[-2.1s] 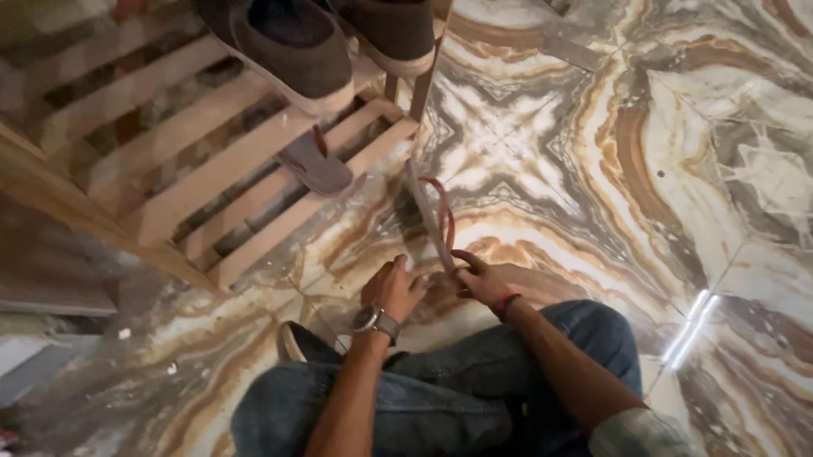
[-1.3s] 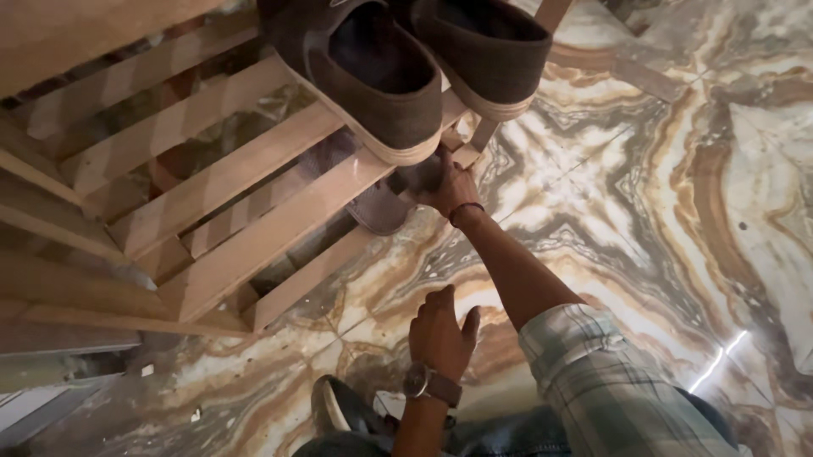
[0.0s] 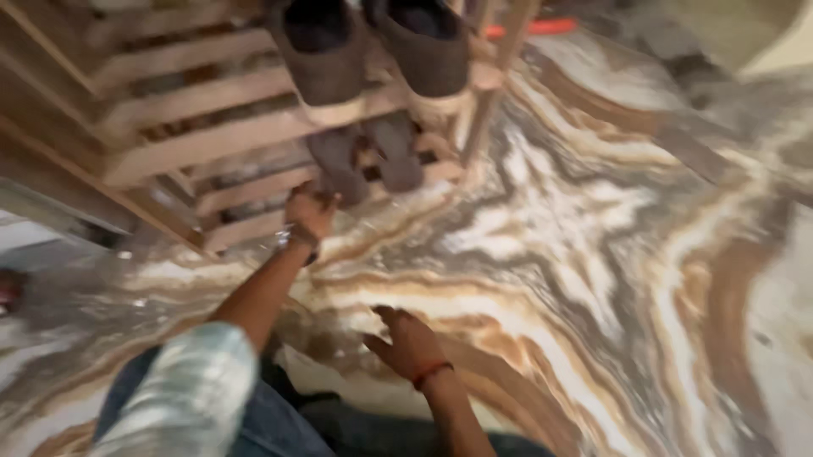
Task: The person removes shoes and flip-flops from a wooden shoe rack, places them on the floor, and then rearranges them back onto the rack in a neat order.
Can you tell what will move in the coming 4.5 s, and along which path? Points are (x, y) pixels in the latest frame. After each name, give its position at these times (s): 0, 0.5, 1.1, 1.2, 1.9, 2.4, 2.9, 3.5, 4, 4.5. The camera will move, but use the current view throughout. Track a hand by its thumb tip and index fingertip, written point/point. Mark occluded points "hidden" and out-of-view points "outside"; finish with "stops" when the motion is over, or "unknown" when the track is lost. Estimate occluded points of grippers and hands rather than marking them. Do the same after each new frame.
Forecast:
gray flip-flop with brown strap: (335, 159) (340, 157) (366, 147) (366, 145) (366, 149) (372, 146) (365, 148) stops
brown loafer with pale sole: (318, 44) (318, 44) (318, 44) (318, 44) (318, 44) (318, 44) (318, 44) (318, 44) (318, 44) (297, 43)
left hand: (341, 195)/(328, 198) (326, 167)/(318, 169) (355, 159)/(347, 163) (356, 158)/(348, 160) (356, 159)/(349, 162) (363, 158)/(355, 163) (350, 256)/(339, 234) (353, 291)/(349, 265) (355, 287)/(350, 269) (356, 299)/(351, 279)
right hand: (364, 337)/(374, 307) (350, 336)/(362, 311) (342, 332)/(354, 306) (343, 332)/(355, 305) (344, 332)/(355, 308) (350, 331)/(362, 308) (356, 328)/(370, 306) (380, 332)/(387, 317) (355, 159)/(379, 141) (319, 97)/(346, 91)

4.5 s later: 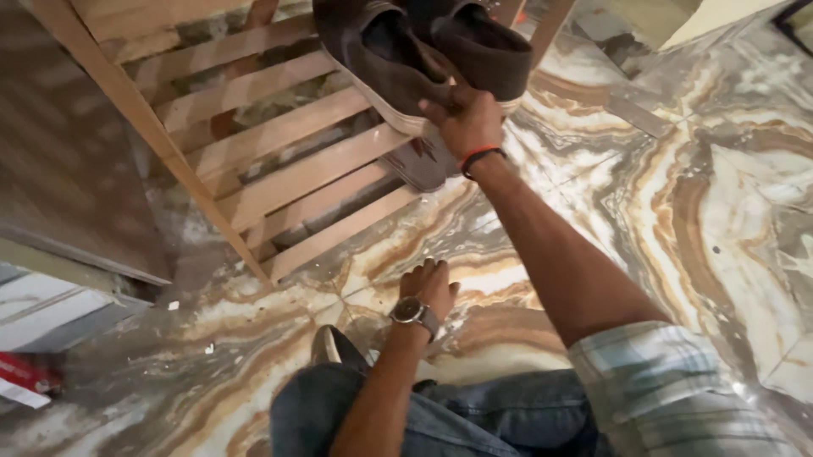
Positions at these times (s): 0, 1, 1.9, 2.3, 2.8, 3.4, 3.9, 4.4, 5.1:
brown loafer with pale sole: (384, 63) (434, 259) (436, 261) (443, 263) (434, 261) (431, 264) (428, 260) (426, 262) (440, 260)
left hand: (459, 285)/(444, 270) (448, 354)/(430, 344) (449, 319)/(429, 277) (449, 316)/(438, 289) (452, 331)/(437, 319) (471, 323)/(452, 315) (452, 332)/(420, 316) (439, 317)/(403, 299) (442, 320)/(431, 311)
right hand: (425, 107)/(441, 100) (473, 323)/(475, 304) (465, 321)/(473, 303) (472, 308)/(473, 312) (466, 320)/(472, 296) (492, 316)/(497, 302) (470, 338)/(463, 325) (473, 327)/(471, 314) (467, 326)/(465, 304)

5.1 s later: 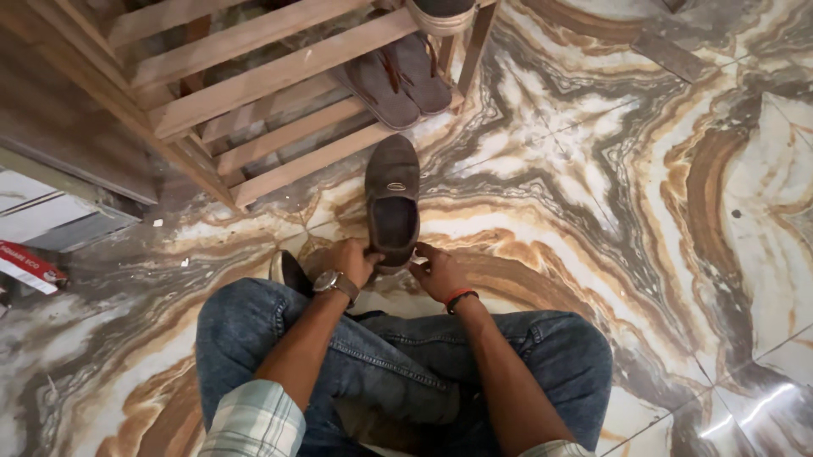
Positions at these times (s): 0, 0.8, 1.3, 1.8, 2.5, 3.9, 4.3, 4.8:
brown loafer with pale sole: (393, 199) (393, 200) (376, 223) (267, 142) (236, 137) stops
brown loafer with pale sole: (442, 13) (442, 13) (442, 13) (442, 13) (442, 13) (442, 13) (442, 13) (402, 2)
left hand: (383, 257)/(375, 248) (380, 240)/(372, 255) (371, 244)/(363, 254) (262, 166)/(259, 178) (313, 199)/(286, 182) (337, 223)/(331, 191) stops
right hand: (411, 266)/(415, 245) (414, 256)/(420, 246) (430, 238)/(436, 232) (419, 253)/(424, 247) (403, 265)/(407, 255) (407, 272)/(411, 259) (454, 155)/(450, 145) (432, 75)/(461, 79)

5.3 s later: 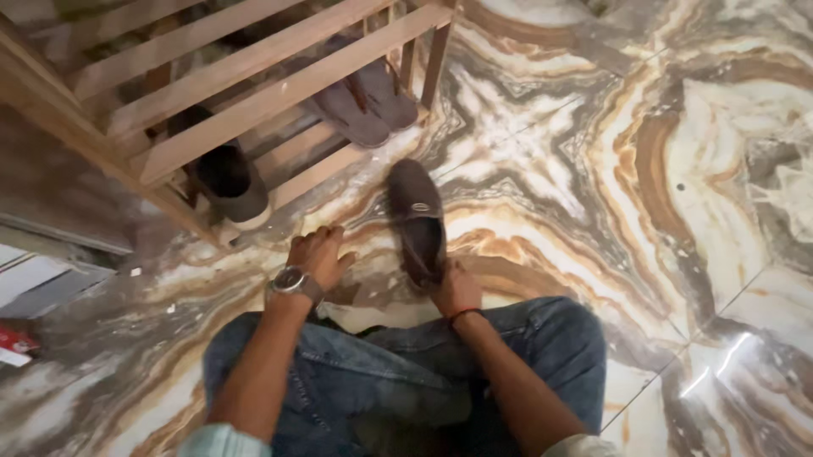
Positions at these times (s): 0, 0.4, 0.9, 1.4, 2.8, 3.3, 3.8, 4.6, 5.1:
brown loafer with pale sole: (417, 222) (413, 217) (412, 219) (413, 220) (344, 187) (282, 147) stops
left hand: (355, 256)/(343, 230) (378, 296)/(367, 280) (382, 292)/(371, 275) (384, 292)/(372, 275) (383, 303)/(376, 293) (385, 289)/(376, 285) (377, 288)/(365, 282) (367, 292)/(361, 267) (394, 189)/(379, 166)
right hand: (423, 282)/(443, 272) (419, 285)/(442, 268) (416, 283)/(442, 247) (414, 282)/(441, 244) (389, 242)/(401, 241) (309, 177)/(320, 161) (421, 289)/(425, 284) (407, 278)/(405, 263) (408, 266)/(408, 252)

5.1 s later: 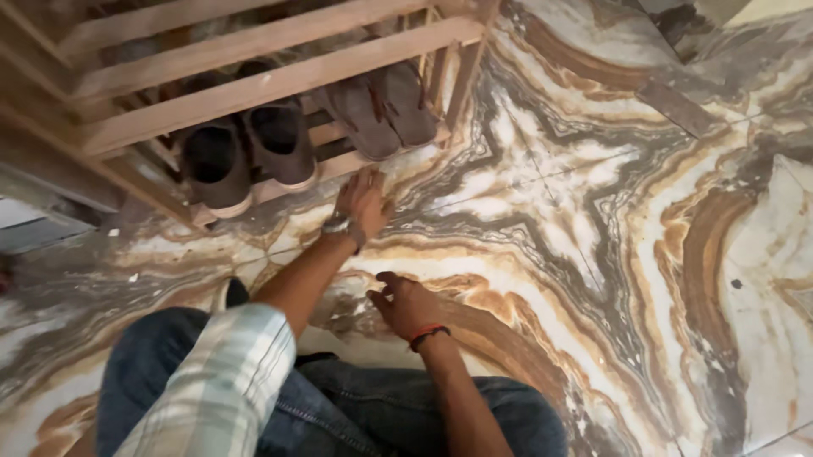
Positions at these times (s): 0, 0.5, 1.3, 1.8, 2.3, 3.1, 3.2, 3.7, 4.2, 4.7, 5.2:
gray flip-flop with brown strap: (404, 102) (404, 102) (404, 102) (404, 102) (404, 102) (404, 102) (404, 102) (413, 101) (434, 191) (237, 15) (229, 29)
gray flip-flop with brown strap: (360, 117) (358, 121) (356, 124) (286, 138) (109, 48) (126, 59) stops
left hand: (388, 204)/(379, 175) (393, 193)/(375, 165) (383, 169)/(348, 149) (270, 299)/(258, 280) (185, 123)/(122, 106) (373, 316)/(377, 289) (376, 312)/(376, 288) stops
right hand: (372, 296)/(380, 279) (367, 300)/(374, 278) (374, 282)/(382, 265) (425, 260)/(433, 253) (416, 265)/(422, 255) (400, 280)/(410, 269) (394, 280)/(406, 269) (409, 142)/(427, 119) (437, 253)/(446, 260) (226, 108)/(250, 72) (202, 105)/(237, 58)

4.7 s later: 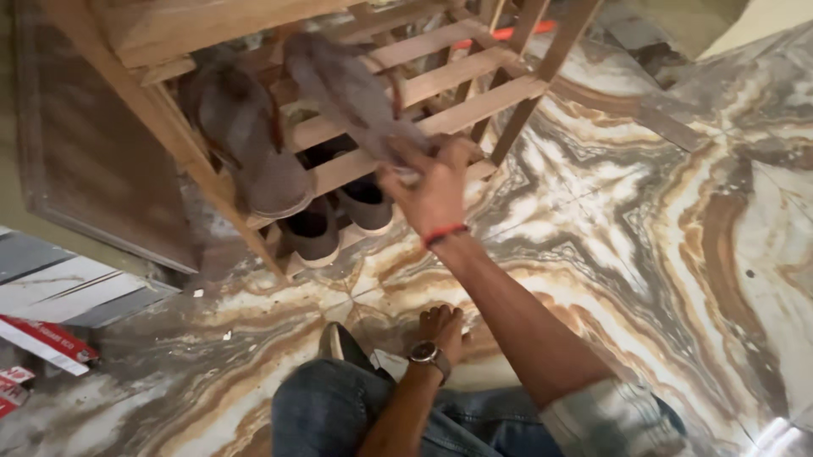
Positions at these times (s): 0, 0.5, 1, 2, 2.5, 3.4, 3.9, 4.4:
gray flip-flop with brown strap: (356, 99) (330, 105) stops
brown loafer with pale sole: (363, 198) (363, 198) (363, 198) (363, 198) (373, 198) (514, 59) (514, 52) (514, 52)
left hand: (468, 336)/(460, 317) (466, 339)/(458, 320) (444, 317)/(443, 306) (408, 238)/(365, 234) (385, 222)/(367, 238) (524, 87)/(496, 108) (525, 135)/(499, 132) (335, 244)/(279, 250)
right hand: (382, 179)/(400, 148) (357, 178)/(384, 137) (476, 334)/(475, 326) (470, 326)/(469, 308) (477, 316)/(477, 300) (508, 283)/(508, 276) (494, 287)/(496, 281) (481, 309)/(486, 299)

